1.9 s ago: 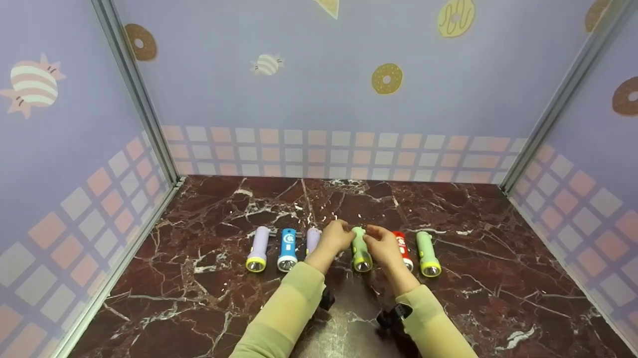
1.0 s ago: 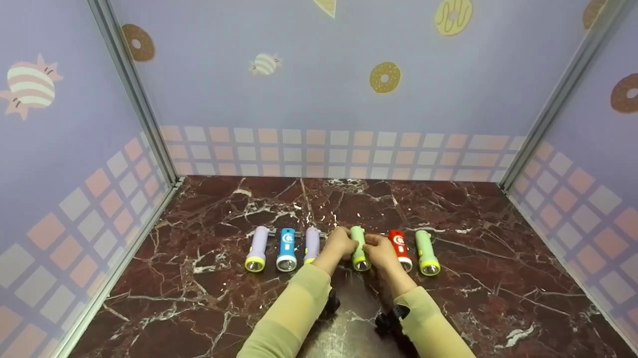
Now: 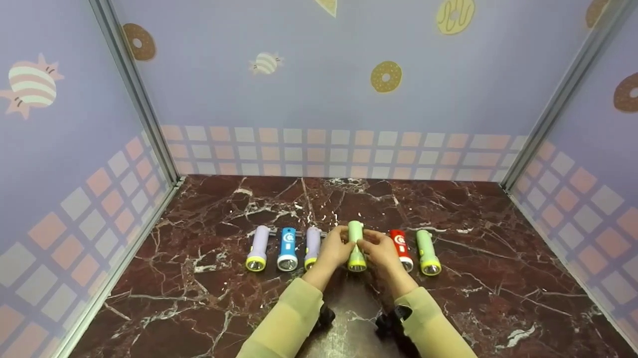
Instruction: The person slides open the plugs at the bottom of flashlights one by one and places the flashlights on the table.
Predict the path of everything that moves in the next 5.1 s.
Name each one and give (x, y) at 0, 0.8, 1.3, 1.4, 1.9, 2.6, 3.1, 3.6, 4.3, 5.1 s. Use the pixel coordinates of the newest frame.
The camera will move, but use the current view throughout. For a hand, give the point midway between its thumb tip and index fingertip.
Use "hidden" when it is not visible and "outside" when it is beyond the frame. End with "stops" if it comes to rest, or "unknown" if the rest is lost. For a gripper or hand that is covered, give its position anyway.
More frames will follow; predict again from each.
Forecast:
left hand: (348, 232) (344, 227) (342, 227) (342, 227) (338, 218) (342, 219) stops
right hand: (357, 232) (352, 228) (351, 227) (351, 227) (349, 226) (342, 231) stops

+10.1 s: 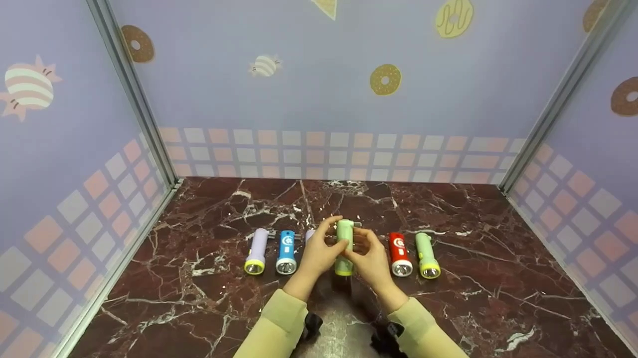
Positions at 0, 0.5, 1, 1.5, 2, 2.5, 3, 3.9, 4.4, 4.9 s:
left hand: (343, 225) (337, 224) (331, 220) (331, 220) (333, 225) (335, 236) (337, 243) stops
right hand: (343, 235) (342, 234) (337, 240) (337, 242) (341, 240) (346, 242) (347, 245) (345, 249) stops

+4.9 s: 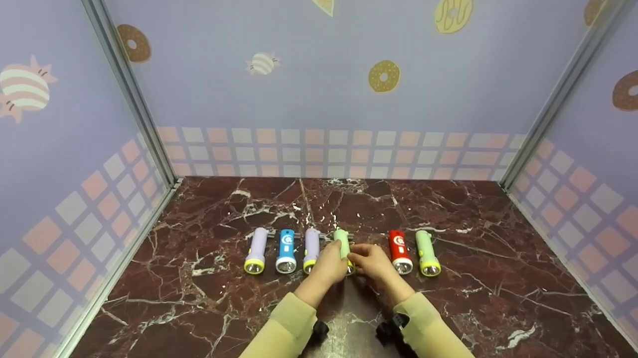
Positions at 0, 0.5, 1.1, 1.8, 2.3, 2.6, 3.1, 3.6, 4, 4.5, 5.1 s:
red flashlight with white rim: (400, 252) (400, 252) (400, 252) (400, 252) (400, 252) (399, 251) (394, 252) (389, 245) (383, 238) (371, 235) (366, 230)
left hand: (339, 244) (339, 244) (353, 235) (390, 246) unknown
right hand: (345, 249) (346, 247) (367, 231) (397, 226) (397, 232) (399, 235) (395, 235) (386, 232) (379, 225) (368, 222) (363, 220)

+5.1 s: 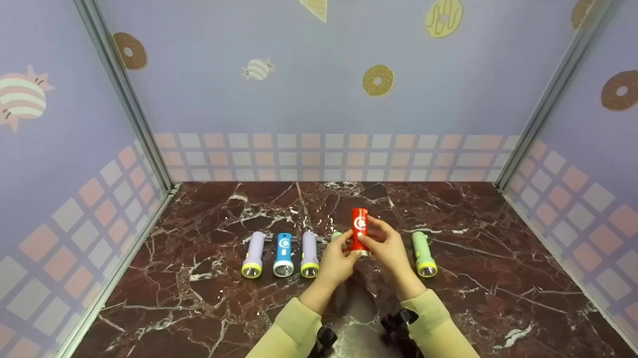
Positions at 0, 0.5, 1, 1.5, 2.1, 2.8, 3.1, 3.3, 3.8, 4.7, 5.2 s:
red flashlight with white rim: (360, 232) (359, 232) (357, 231) (347, 238) (341, 244) stops
left hand: (352, 237) (352, 238) (350, 236) (336, 223) stops
right hand: (359, 222) (359, 223) (357, 223) (345, 229) (339, 234) stops

